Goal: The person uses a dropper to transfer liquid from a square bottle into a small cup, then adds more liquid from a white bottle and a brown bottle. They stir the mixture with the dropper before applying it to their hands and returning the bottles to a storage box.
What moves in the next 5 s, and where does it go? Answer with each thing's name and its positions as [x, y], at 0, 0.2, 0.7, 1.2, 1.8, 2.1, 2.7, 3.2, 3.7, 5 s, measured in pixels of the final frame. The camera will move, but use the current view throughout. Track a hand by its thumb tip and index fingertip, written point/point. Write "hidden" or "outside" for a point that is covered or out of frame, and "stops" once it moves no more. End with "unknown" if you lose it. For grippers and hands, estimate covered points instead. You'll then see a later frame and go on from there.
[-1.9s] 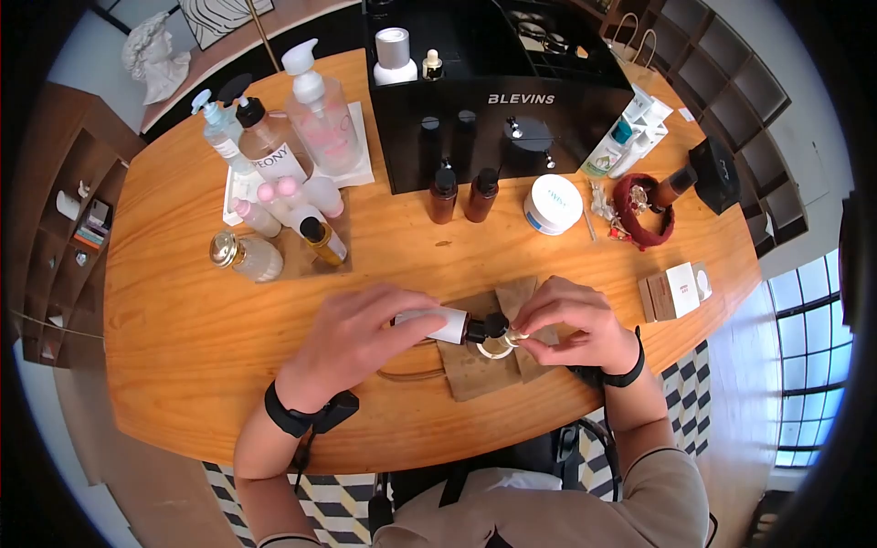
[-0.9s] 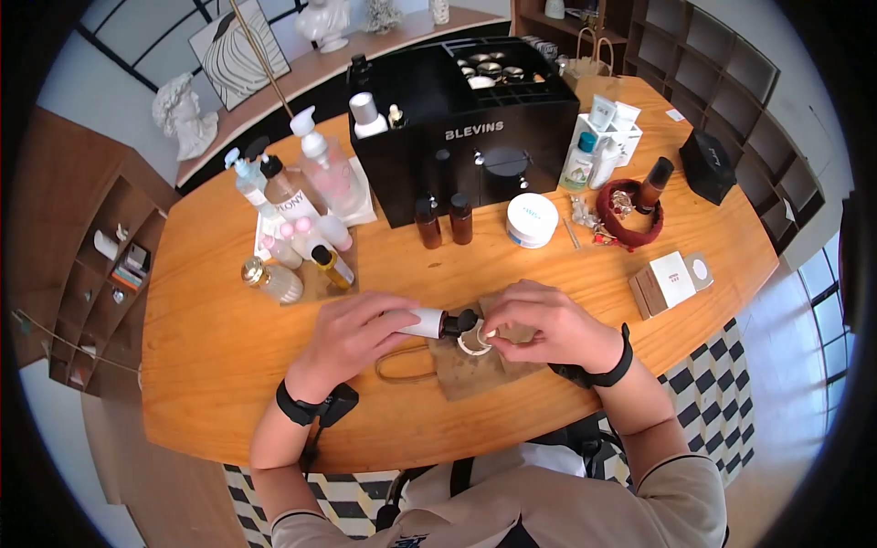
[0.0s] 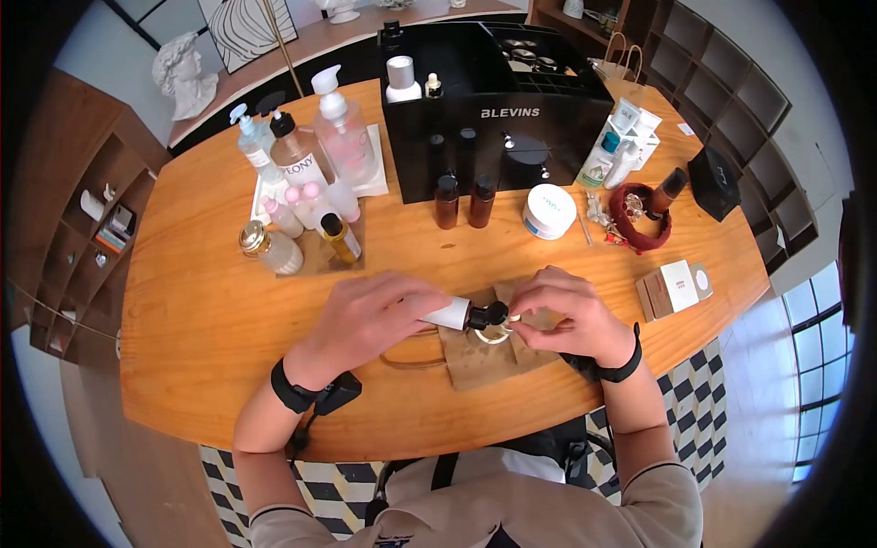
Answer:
dropper with gold collar and white bulb: [507, 323] [507, 324] [511, 318] [503, 323] [488, 322] [505, 318] [500, 319] [494, 328] [503, 320] hidden
left hand: [426, 323]/[432, 307] [427, 324]/[432, 308] [424, 319]/[430, 303] [425, 314]/[428, 295] [418, 312]/[426, 287] [420, 312]/[428, 288] [422, 314]/[424, 296] [423, 312]/[432, 297] [422, 311]/[432, 291] [418, 318]/[441, 286]
right hand: [518, 326]/[517, 315] [517, 327]/[517, 316] [522, 320]/[519, 309] [515, 326]/[511, 312] [499, 331]/[494, 315] [510, 327]/[505, 312] [510, 330]/[505, 316] [508, 332]/[503, 317] [511, 333]/[511, 317] unknown

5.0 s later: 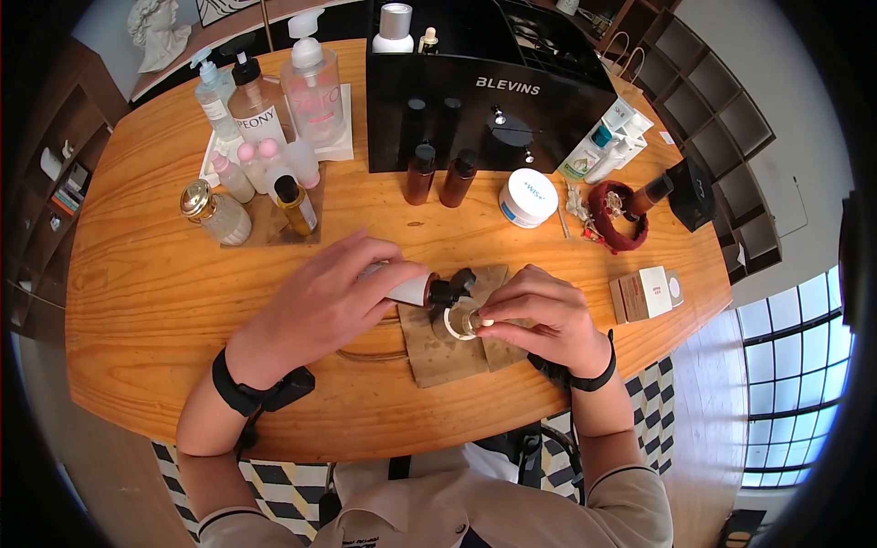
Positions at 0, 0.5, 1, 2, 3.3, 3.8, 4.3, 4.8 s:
brown bottle with white label and black flip cap: [403, 288] [404, 298] [404, 298] [408, 300] stops
left hand: [382, 307]/[415, 273] [383, 310]/[417, 280] [384, 311]/[419, 283] [391, 315]/[412, 300] stops

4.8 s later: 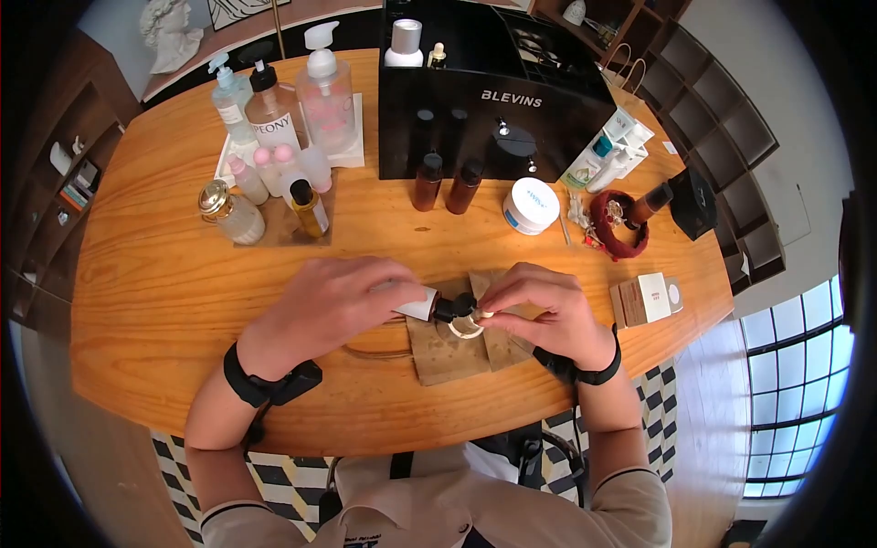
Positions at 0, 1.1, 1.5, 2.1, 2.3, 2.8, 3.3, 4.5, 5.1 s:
dropper with gold collar and white bulb: [478, 316] [474, 322] [480, 309] [480, 312] [476, 324] [481, 314] [480, 311] [485, 307] [491, 304]
right hand: [487, 324]/[489, 312] [493, 328]/[497, 318] [494, 318]/[499, 306] [497, 327]/[500, 313] [498, 331]/[498, 319] [494, 321]/[500, 307] [495, 315]/[495, 305] [511, 313]/[504, 303] [519, 309]/[514, 297]

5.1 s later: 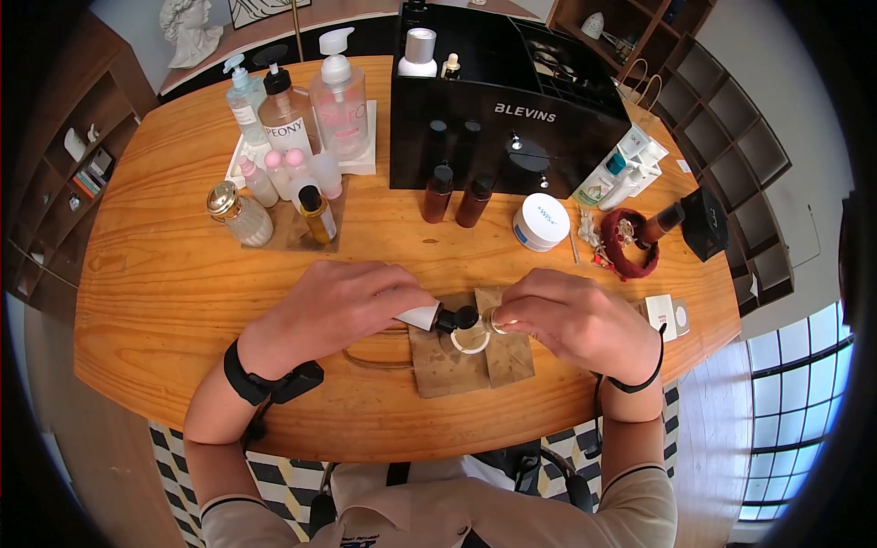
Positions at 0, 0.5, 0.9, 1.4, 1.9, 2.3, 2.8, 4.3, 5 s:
dropper with gold collar and white bulb: [493, 322] [495, 325] [485, 330] [489, 329] [494, 325] [498, 323] [481, 336] [486, 332] [483, 347]
right hand: [521, 329]/[516, 317] [526, 336]/[517, 324] [518, 335]/[506, 324] [522, 334]/[508, 325] [521, 331]/[513, 318] [521, 329]/[523, 318] [506, 340]/[500, 328] [502, 343]/[505, 331] [504, 346]/[505, 338]

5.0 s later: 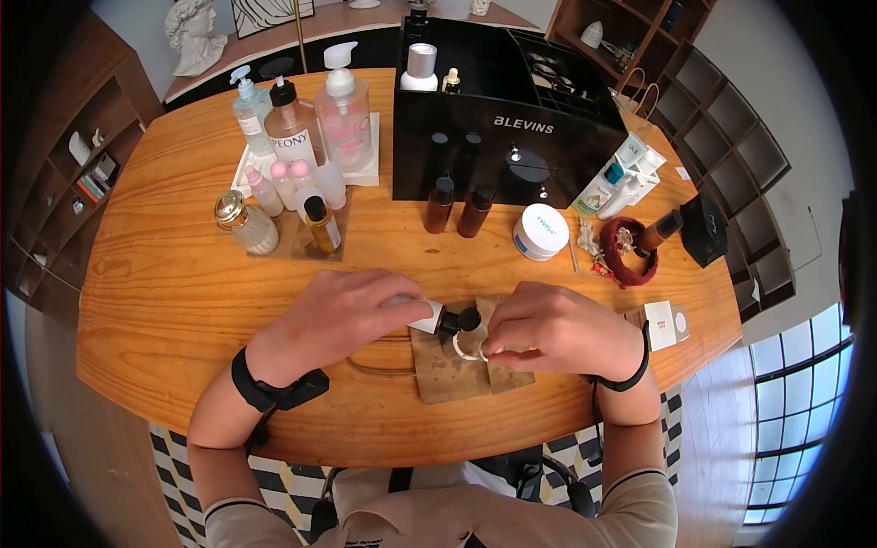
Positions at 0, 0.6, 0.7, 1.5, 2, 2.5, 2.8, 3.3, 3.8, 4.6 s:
dropper with gold collar and white bulb: [484, 352] [482, 341] [481, 337] [481, 344] [491, 333] [482, 343] [480, 338] [493, 337] [481, 338] [490, 337]

